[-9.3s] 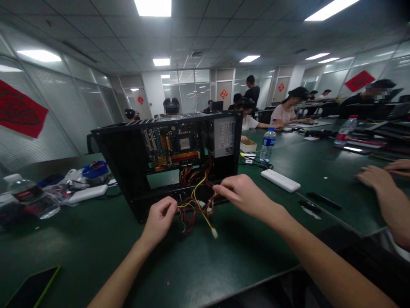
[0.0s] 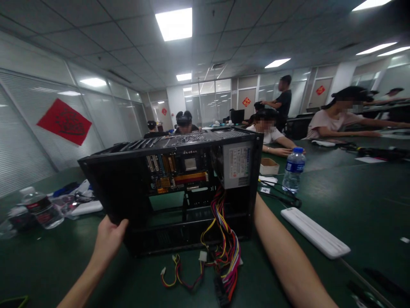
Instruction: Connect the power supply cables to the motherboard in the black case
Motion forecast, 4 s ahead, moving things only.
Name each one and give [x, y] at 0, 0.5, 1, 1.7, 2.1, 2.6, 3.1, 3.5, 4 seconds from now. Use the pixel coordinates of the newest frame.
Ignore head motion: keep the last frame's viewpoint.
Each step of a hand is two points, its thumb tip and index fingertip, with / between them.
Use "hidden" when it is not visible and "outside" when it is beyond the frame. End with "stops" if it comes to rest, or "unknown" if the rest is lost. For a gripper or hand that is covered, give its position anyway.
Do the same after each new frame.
black computer case: [179, 190] [180, 196] [179, 196] [171, 198] [171, 198] [171, 198] [171, 198] [171, 193] [169, 181]
multicolored power supply cable bundle: [221, 248] [221, 248] [221, 248] [209, 251] [221, 245] [220, 245] [222, 244] [219, 237] [233, 243]
left hand: [130, 216]/[127, 214] [125, 221]/[118, 211] [189, 284]/[192, 281] [129, 276]/[135, 294] [164, 278]/[162, 287] [163, 271]/[165, 276] [182, 244]/[180, 220] [192, 219]/[181, 214] [192, 207]/[180, 205]

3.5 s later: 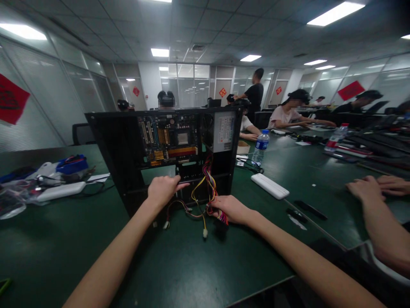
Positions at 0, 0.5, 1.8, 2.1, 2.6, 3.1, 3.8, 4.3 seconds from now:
black computer case: [172, 161] [170, 149] [173, 160] stops
multicolored power supply cable bundle: [206, 201] [220, 198] [205, 208] [205, 208] [198, 207] [199, 205] [199, 201] [192, 188]
left hand: [189, 184]/[176, 184] [187, 175]/[174, 176] [172, 230]/[169, 237] [175, 228]/[179, 225] [203, 232]/[202, 215] [195, 217]/[198, 214] [189, 210]/[195, 212] [191, 153]/[199, 158]
right hand: [211, 215]/[210, 211] [230, 196]/[233, 204] [220, 191]/[208, 203] [218, 210]/[208, 207] [209, 216]/[198, 207] [200, 217]/[196, 213] [198, 215]/[194, 203] [194, 145]/[192, 151]

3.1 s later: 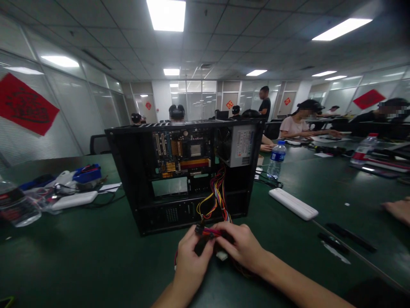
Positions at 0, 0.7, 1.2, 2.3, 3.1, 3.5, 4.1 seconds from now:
multicolored power supply cable bundle: [213, 222] [214, 219] [212, 201] [208, 224] [213, 223] stops
left hand: [212, 237]/[215, 234] [206, 229]/[212, 232] [212, 166]/[220, 171] [187, 170]/[188, 181] [193, 178]/[191, 182] stops
right hand: [217, 238]/[211, 232] [216, 236]/[211, 222] [219, 158]/[214, 164] [199, 166]/[197, 166] [203, 176]/[206, 180] stops

